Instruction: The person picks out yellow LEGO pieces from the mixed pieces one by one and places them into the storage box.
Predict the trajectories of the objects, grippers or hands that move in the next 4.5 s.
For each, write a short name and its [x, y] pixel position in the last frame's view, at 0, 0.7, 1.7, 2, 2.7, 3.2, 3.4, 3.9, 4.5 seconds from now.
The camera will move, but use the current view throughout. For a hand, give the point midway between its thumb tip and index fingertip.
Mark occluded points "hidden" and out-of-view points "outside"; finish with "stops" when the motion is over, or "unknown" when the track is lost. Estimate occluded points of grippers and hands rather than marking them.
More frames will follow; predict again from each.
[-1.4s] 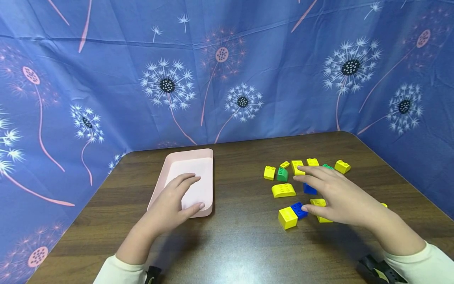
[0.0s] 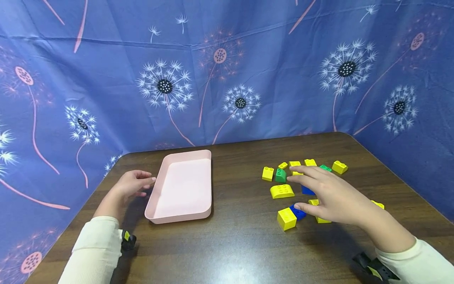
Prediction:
tall yellow square brick: [287, 219] [287, 219] [287, 219] [287, 219] [287, 219] [285, 221] [284, 221] [279, 216] [260, 204]
left hand: [156, 178] [155, 181] [157, 188] stops
right hand: [298, 195] [293, 195] [296, 197] [295, 200] [291, 218] [287, 229] [288, 230] [283, 224] [264, 209]

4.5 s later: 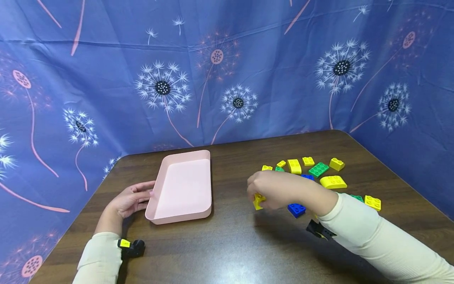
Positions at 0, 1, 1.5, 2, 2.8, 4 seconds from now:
tall yellow square brick: [260, 201] [209, 183] [186, 175] [184, 180] stops
right hand: [263, 206] [210, 186] [186, 178] [183, 180] [190, 175] [228, 174]

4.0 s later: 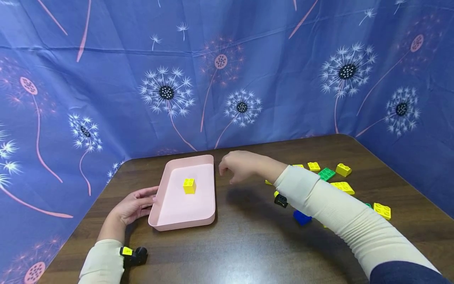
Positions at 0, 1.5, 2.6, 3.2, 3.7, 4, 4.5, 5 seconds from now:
small yellow sloped brick: [269, 181] [270, 182] [254, 170] [229, 172] [203, 183] [191, 189] [180, 199] [188, 205]
right hand: [232, 179] [273, 181] [259, 170] [235, 170] [206, 183] [195, 189] [184, 200] [189, 203]

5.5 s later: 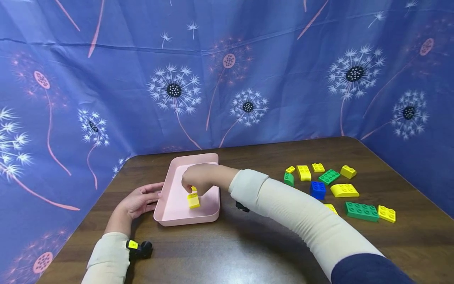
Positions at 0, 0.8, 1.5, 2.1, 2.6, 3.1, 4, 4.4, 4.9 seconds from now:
long yellow curved brick: [331, 209] [331, 209] [331, 209] [331, 209] [331, 209] [329, 216] [333, 212] [329, 204] [305, 196]
right hand: [200, 193] [234, 190] [271, 194] [306, 205] [328, 220] [330, 224] [332, 219] [326, 210] [305, 201]

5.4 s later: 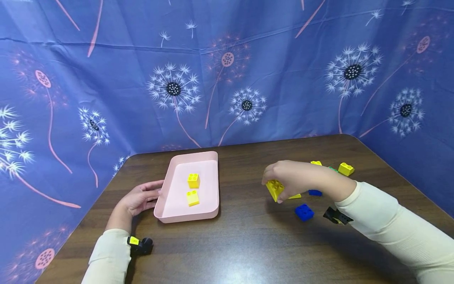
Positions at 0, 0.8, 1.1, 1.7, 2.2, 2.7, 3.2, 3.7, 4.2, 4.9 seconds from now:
long yellow curved brick: [275, 190] [234, 186] [222, 183] [206, 180] [200, 181] [205, 184] [209, 185] stops
right hand: [276, 195] [234, 191] [221, 187] [204, 183] [200, 184] [204, 185] [208, 188] [210, 185] [213, 178] [255, 178]

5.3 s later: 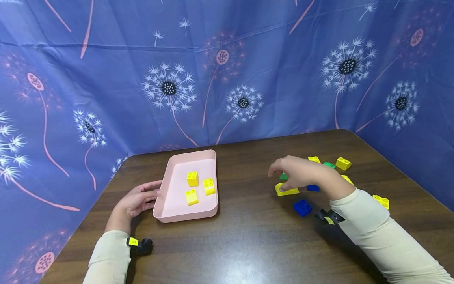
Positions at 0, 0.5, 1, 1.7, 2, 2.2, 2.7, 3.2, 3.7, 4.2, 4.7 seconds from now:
long yellow curved brick: [287, 189] [285, 189] [285, 189] [283, 189] [279, 187] [275, 186] [259, 185] [240, 183] [222, 184] [200, 192] [191, 199]
right hand: [279, 186] [288, 191] [290, 193] [288, 191] [284, 190] [279, 189] [264, 187] [245, 184] [225, 184] [204, 191] [190, 200]

